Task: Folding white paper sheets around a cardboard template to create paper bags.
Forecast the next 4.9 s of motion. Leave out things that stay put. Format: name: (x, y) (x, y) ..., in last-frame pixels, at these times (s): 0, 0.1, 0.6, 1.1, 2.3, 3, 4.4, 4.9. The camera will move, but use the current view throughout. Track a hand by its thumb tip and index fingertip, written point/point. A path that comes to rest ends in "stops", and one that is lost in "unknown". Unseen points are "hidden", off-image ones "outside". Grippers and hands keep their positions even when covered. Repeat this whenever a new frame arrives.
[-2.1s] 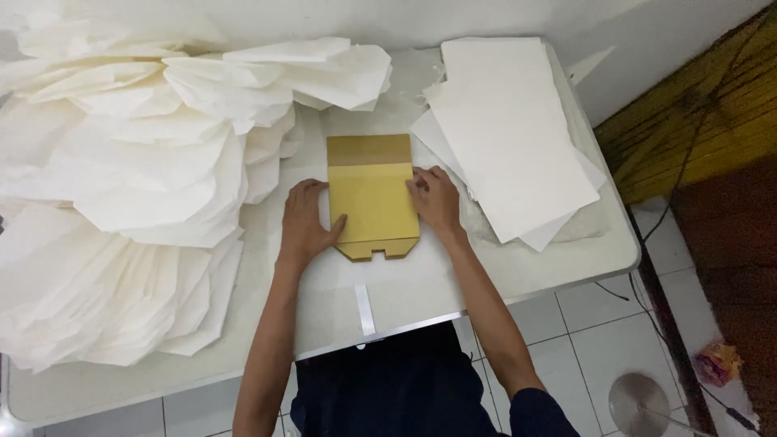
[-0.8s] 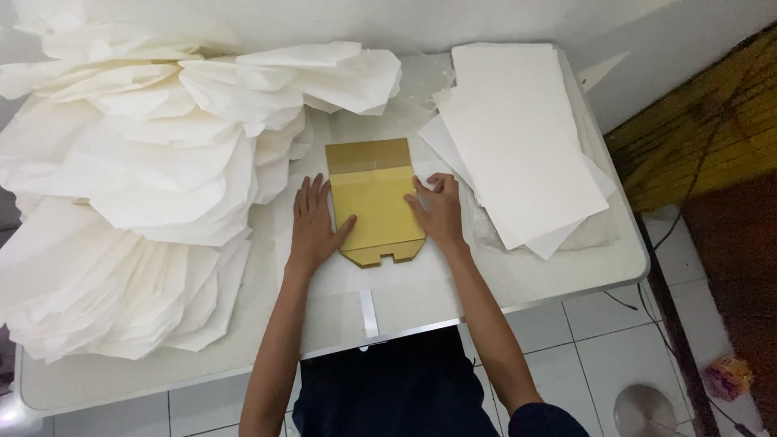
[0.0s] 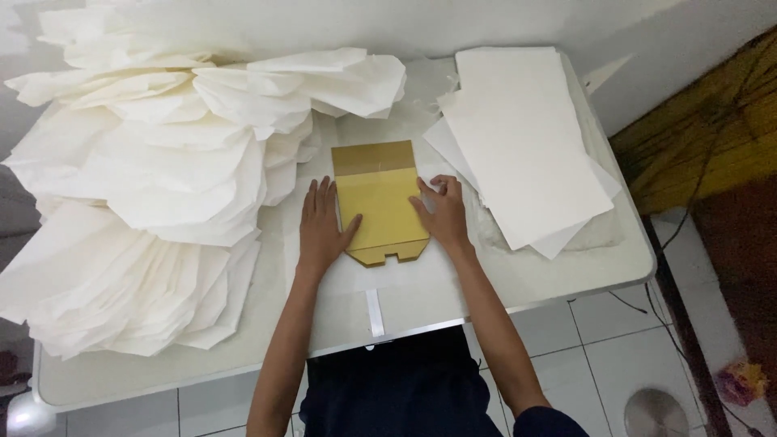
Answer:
left hand: (362, 215)/(333, 185) (360, 214)/(333, 185) (381, 240)/(372, 199) (383, 242)/(374, 200) (378, 243)/(369, 202) (377, 238)/(362, 194) (381, 239)/(356, 195) (378, 222)/(370, 190)
right hand: (412, 202)/(419, 183) (413, 201)/(419, 182) (412, 200)/(419, 180) (451, 214)/(463, 207) (449, 209)/(457, 196) (394, 234)/(391, 198) (394, 233)/(384, 205) (390, 237)/(381, 207)

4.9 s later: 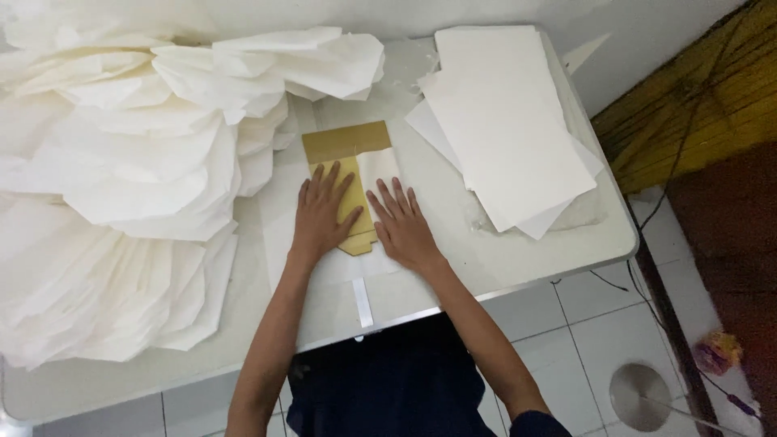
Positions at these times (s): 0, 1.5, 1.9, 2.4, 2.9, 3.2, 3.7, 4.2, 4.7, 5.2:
left hand: (363, 207)/(353, 176) (360, 205)/(357, 174) (360, 205)/(356, 176) (359, 203)/(355, 175) (356, 202)/(354, 174) (376, 175)/(388, 160) (379, 171)/(389, 153) (382, 165)/(388, 153) (345, 159)/(348, 146) (319, 183)/(315, 165)
right hand: (376, 223)/(366, 193) (387, 223)/(372, 185) (382, 224)/(369, 186) (381, 222)/(367, 185) (380, 223)/(366, 184) (380, 225)/(372, 190) (388, 250)/(393, 219) (407, 193)/(408, 188) (389, 168)/(391, 156) (400, 169)/(395, 159)

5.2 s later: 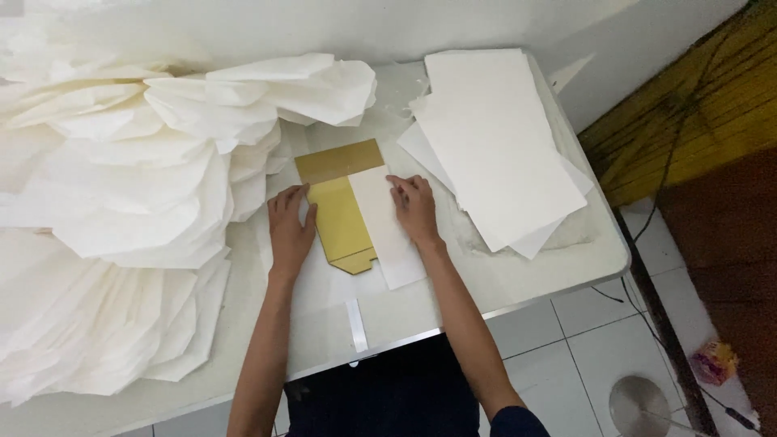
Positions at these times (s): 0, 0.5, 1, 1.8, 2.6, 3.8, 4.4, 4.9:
yellow cardboard template: (347, 205) (348, 204) (350, 204) (351, 204) (348, 202) (347, 164) (348, 161) (348, 168)
left hand: (313, 205)/(308, 187) (322, 206)/(310, 185) (332, 213)/(311, 184) (314, 209)/(314, 198) (315, 227)/(295, 201) (339, 202)/(325, 173) (354, 207)/(326, 174) (324, 202)/(310, 187)
right hand: (394, 190)/(388, 179) (390, 194)/(387, 180) (378, 199)/(390, 178) (379, 199)/(383, 179) (374, 207)/(368, 191) stops

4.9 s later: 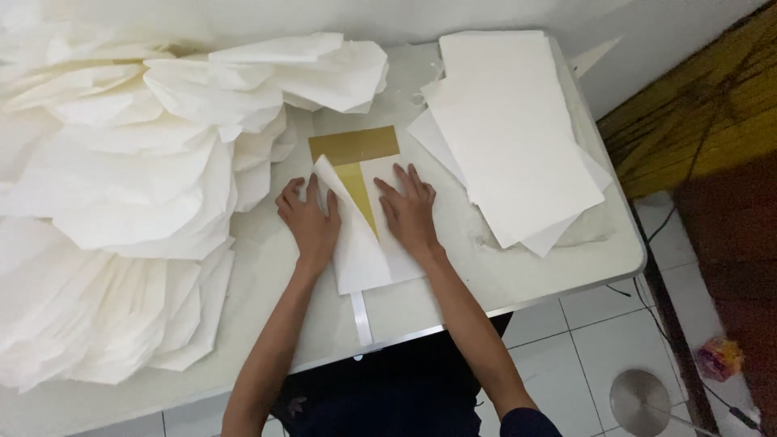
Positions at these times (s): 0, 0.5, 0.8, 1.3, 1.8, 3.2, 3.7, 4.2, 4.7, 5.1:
left hand: (330, 192)/(316, 176) (332, 190)/(314, 160) (376, 211)/(318, 170) (371, 220)/(343, 170) (277, 212)/(252, 169) (290, 262)/(279, 249) (323, 230)/(294, 221) (366, 223)/(346, 204) (359, 210)/(359, 190) (353, 213)/(356, 184)

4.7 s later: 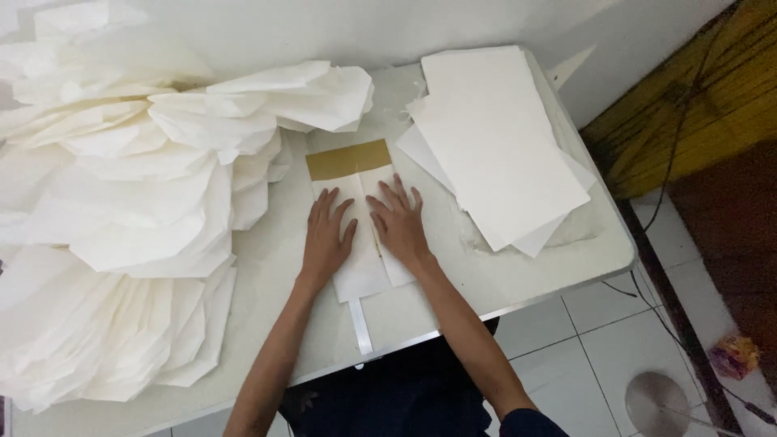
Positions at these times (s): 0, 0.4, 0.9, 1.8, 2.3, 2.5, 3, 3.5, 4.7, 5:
left hand: (354, 219)/(352, 201) (349, 223)/(350, 195) (355, 223)/(350, 193) (368, 227)/(356, 196) (377, 248)/(362, 209) (379, 252)/(363, 207) (378, 250)/(361, 208) (379, 251)/(362, 207) (366, 205)/(358, 177) (363, 201)/(358, 174)
right hand: (372, 212)/(366, 200) (374, 211)/(364, 195) (374, 209)/(371, 189) (367, 208)/(366, 188) (368, 209)/(361, 192) (371, 208)/(361, 188) (373, 218)/(366, 195) (371, 216)/(365, 193) (362, 262)/(362, 229) (370, 282)/(360, 251)

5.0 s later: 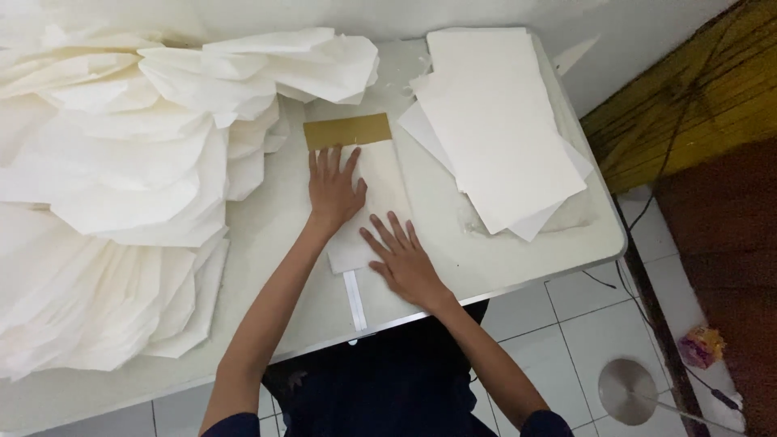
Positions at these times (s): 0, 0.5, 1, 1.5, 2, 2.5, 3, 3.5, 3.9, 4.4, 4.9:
left hand: (362, 180)/(357, 152) (361, 184)/(352, 156) (363, 187)/(354, 159) (364, 189)/(353, 160) (364, 189)/(354, 159) (364, 191)/(359, 157) (363, 197)/(348, 154) (360, 227)/(351, 194) (357, 291)/(341, 253) (359, 277)/(350, 243) (362, 279)/(349, 235)
right hand: (368, 261)/(358, 230) (371, 260)/(363, 233) (374, 176)/(369, 154) (373, 179)/(366, 156) (373, 179)/(366, 155) (370, 176)/(366, 152) (358, 177)/(351, 156) (356, 184)/(346, 157) (356, 183)/(347, 156) (356, 185)/(347, 157) (381, 193)/(379, 175)

